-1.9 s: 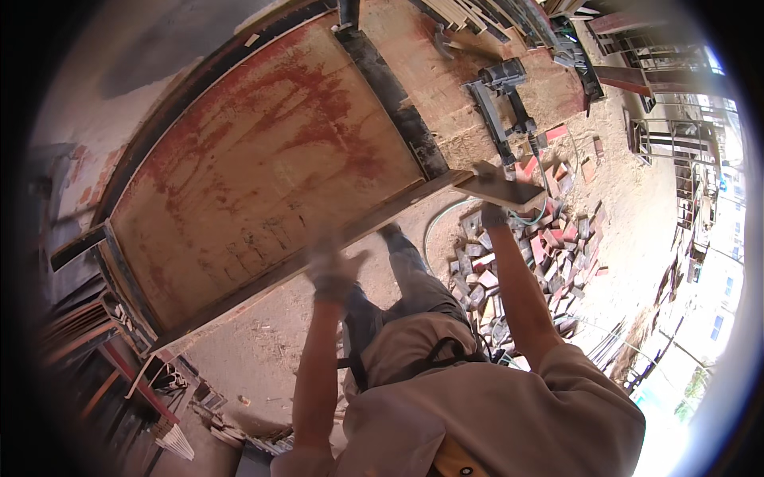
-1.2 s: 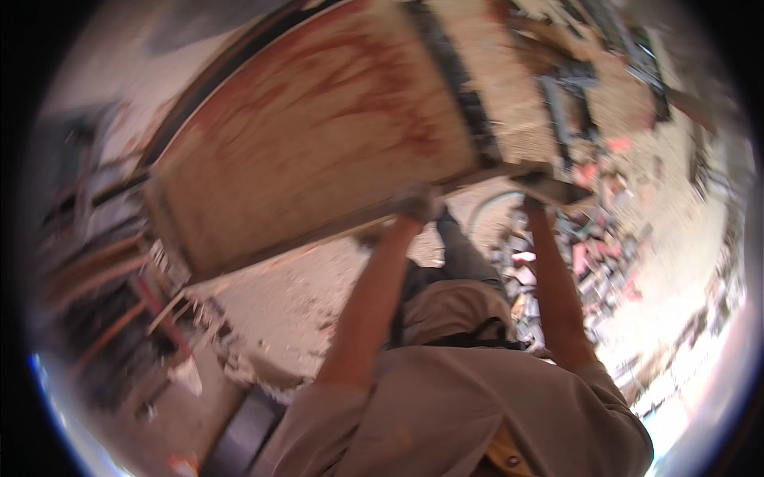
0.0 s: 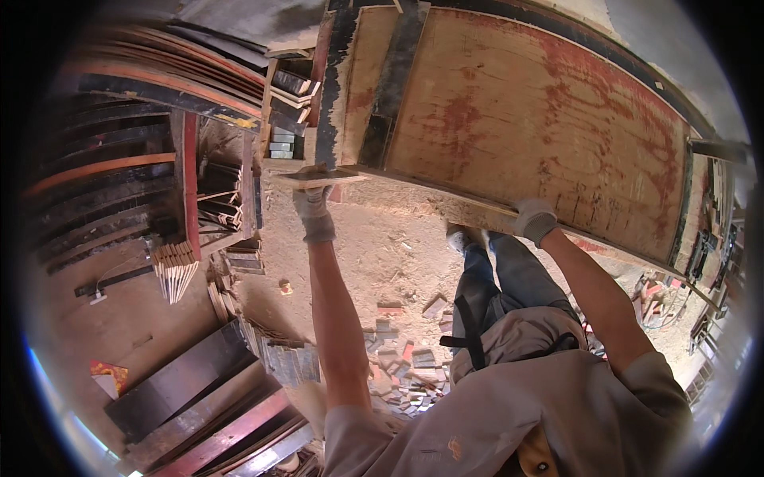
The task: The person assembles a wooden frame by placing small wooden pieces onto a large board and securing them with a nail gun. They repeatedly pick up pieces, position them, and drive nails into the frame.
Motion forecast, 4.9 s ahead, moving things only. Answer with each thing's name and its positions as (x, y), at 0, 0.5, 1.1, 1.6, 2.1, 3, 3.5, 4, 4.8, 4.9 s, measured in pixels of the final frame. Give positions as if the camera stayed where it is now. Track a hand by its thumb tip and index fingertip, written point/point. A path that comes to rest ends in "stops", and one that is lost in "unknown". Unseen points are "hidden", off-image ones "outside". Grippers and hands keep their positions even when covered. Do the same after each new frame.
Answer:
long wooden rail with two end posts: (489, 210) (451, 213) (450, 221) (400, 267) (414, 214) (674, 266) stops
red wood block: hidden hidden hidden hidden hidden (424, 371) (424, 371) (428, 367) (460, 367) (469, 366)
left hand: (317, 179)/(315, 164) (339, 180)/(319, 162) (428, 369)/(432, 367) (389, 298)/(387, 290) (409, 278)/(412, 275) (435, 392)/(435, 389) (415, 391)/(417, 387) (422, 398)/(424, 393) (424, 401)/(426, 396) (430, 400)/(431, 396)
right hand: (508, 222)/(518, 211) (538, 201)/(534, 191) (429, 148)/(425, 117) (287, 152)/(306, 136) (310, 90)/(304, 78) (379, 382)/(379, 379) (418, 358)/(420, 359) (423, 358)/(422, 366) (456, 359)/(454, 361) (465, 358)/(462, 361)

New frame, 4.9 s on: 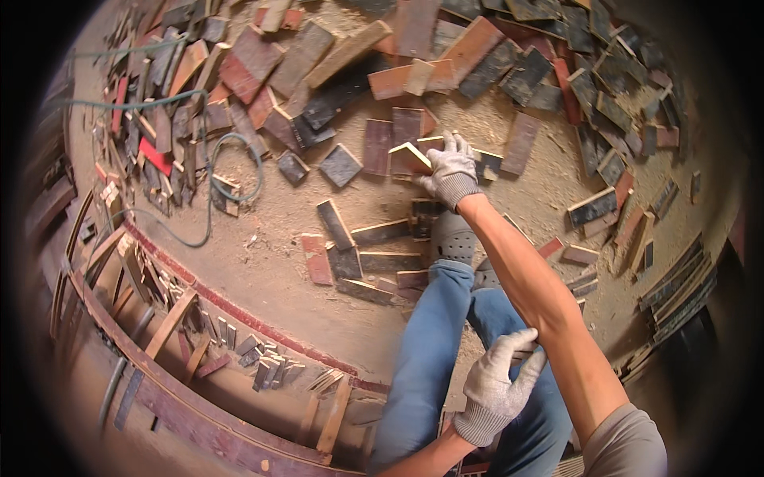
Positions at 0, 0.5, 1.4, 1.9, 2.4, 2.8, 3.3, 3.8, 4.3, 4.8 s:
long wooden rail with two end posts: (191, 420) (191, 420) (191, 420) (191, 420) (189, 411) (195, 388) (212, 427) (202, 381) (227, 412) (228, 420)
red wood block: (409, 159) (452, 463) outside (146, 451) (152, 413) (159, 387) (152, 395) (159, 390) (161, 392) (153, 394)
black wood block: (466, 156) (328, 302) (179, 466) (224, 427) stops
dark brown wood block: hidden hidden outside (242, 468) (243, 460) (245, 452) (245, 452) (245, 452) hidden hidden
pneumatic nail gun: hidden hidden (114, 332) (114, 332) (114, 332) (114, 332) (119, 324) (91, 392) (136, 402) (140, 398)
left hand: (539, 354)/(530, 334) (406, 404)/(398, 368) outside (235, 468)/(236, 466) (164, 412)/(167, 406) (165, 397)/(170, 393) (157, 404)/(160, 395) (160, 395)/(165, 388) (162, 394)/(164, 386) (156, 396)/(164, 401)
right hand: (417, 180)/(433, 159) (474, 465)/(472, 444) outside (141, 447)/(149, 444) (155, 421)/(154, 415) (110, 331)/(103, 322) (118, 325)/(113, 314) (97, 394)/(100, 398) (144, 407)/(144, 414) (148, 403)/(146, 406)

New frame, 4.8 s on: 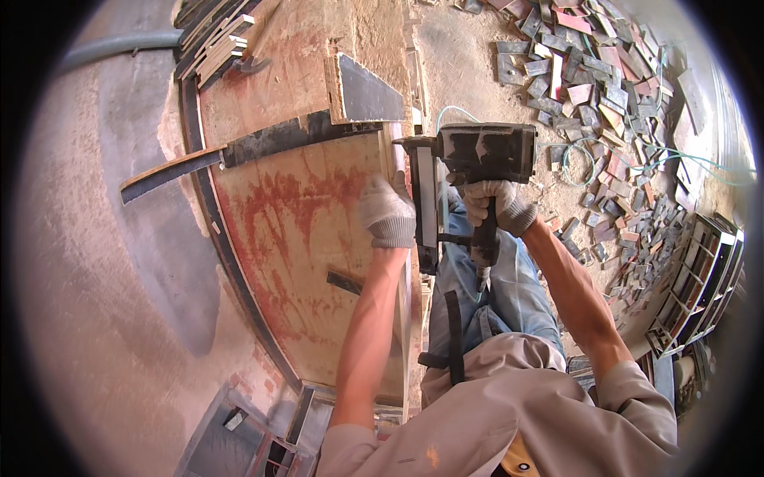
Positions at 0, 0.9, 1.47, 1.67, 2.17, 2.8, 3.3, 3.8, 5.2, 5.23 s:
long wooden rail with two end posts: (403, 280) (405, 290) (419, 268) (430, 263) (430, 263) (430, 263) (430, 263) (409, 326) (403, 371) (403, 373)
dark brown wood block: hidden hidden hidden hidden (390, 334) (393, 379) (401, 409) (402, 404) (397, 394) (397, 394)
pneumatic nail gun: (472, 167) (478, 177) (483, 204) (524, 221) (534, 315) (504, 383) (481, 399) (450, 408) (440, 410) (440, 410)
left hand: (400, 172)/(384, 188) (393, 210)/(382, 213) (409, 208)/(387, 215) (365, 278)/(356, 280) (406, 334)/(382, 331) (396, 381)/(388, 377) (404, 411)/(401, 396) (402, 408)/(401, 396) (408, 406)/(394, 405) (408, 407)/(394, 407)
right hand: (469, 186)/(490, 197) (476, 199)/(487, 208) (489, 222)/(507, 231) (529, 225)/(542, 237) (543, 316)/(547, 327) (503, 386)/(510, 391) (480, 402)/(485, 406) (451, 414)/(450, 417) (440, 415)/(445, 418) (440, 416)/(445, 419)

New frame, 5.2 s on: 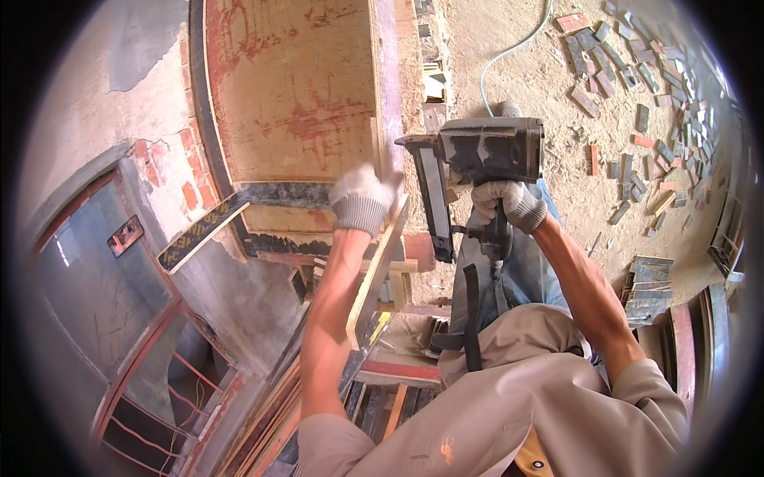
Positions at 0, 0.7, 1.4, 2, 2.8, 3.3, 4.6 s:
long wooden rail with two end posts: (386, 78) (384, 67) outside outside outside outside outside
pneumatic nail gun: (475, 162) (474, 176) (561, 30) outside outside outside (497, 6)
left hand: (400, 175)/(369, 186) (399, 195)/(374, 207) outside outside/(367, 2) outside outside (390, 25)/(370, 39)
right hand: (476, 194)/(490, 205) (482, 204)/(486, 216) (552, 39)/(564, 55) outside outside outside (506, 14)/(512, 28)

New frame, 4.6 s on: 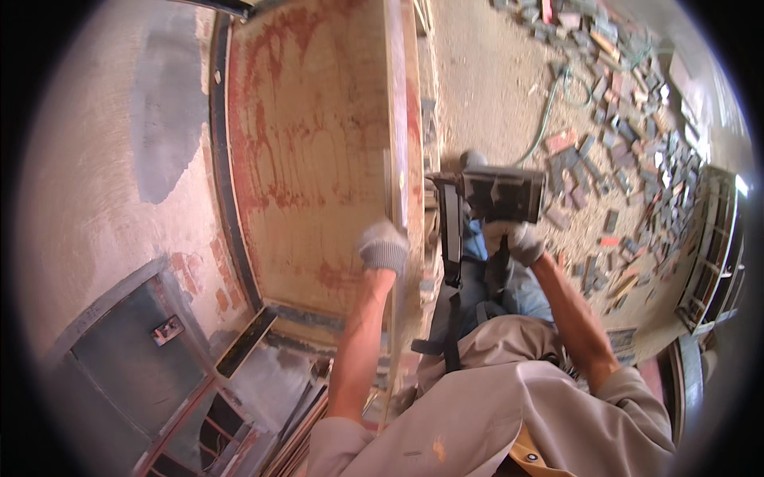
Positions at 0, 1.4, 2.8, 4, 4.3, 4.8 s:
long wooden rail with two end posts: (398, 167) (455, 126) (419, 148) (393, 183) (389, 166) (417, 122)
pneumatic nail gun: (489, 205) outside stops
claw hammer: hidden outside (538, 74) (447, 217) (414, 239) (438, 41)
left hand: (403, 227)/(388, 235) (430, 255)/(426, 259) (421, 238)/(407, 243) (394, 233)/(381, 237) (390, 228)/(380, 236) (414, 221)/(405, 227)
right hand: (493, 228)/(494, 243) outside (537, 64)/(534, 75) (433, 211)/(423, 224) (413, 222)/(411, 237) (413, 50)/(407, 38)

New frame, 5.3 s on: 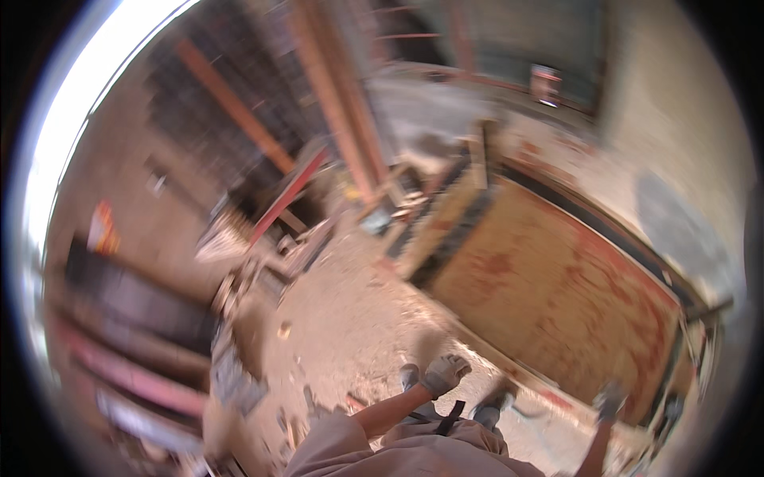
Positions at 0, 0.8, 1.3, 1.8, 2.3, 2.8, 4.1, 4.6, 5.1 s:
long black plank: hidden (201, 130) (201, 130) (192, 122) (182, 92) (363, 173) hidden hidden (297, 140)
dark plank with yellow pattern: hidden (205, 142) (205, 142) (205, 142) hidden hidden (200, 160) (185, 145) (416, 95)
left hand: (462, 368)/(462, 364) (278, 294)/(278, 291) (216, 163)/(212, 166) (217, 132)/(206, 141) (208, 115)/(204, 110) (294, 188)/(302, 169) (217, 157)/(206, 166) (200, 136)/(198, 138) (275, 146)/(288, 122)
right hand: (609, 385)/(607, 389) (389, 260)/(393, 266) (331, 194)/(335, 196) (306, 174)/(312, 176) (269, 166)/(278, 158) (341, 184)/(347, 185) (286, 169)/(291, 166) (289, 167)/(295, 161) (294, 157)/(302, 160)

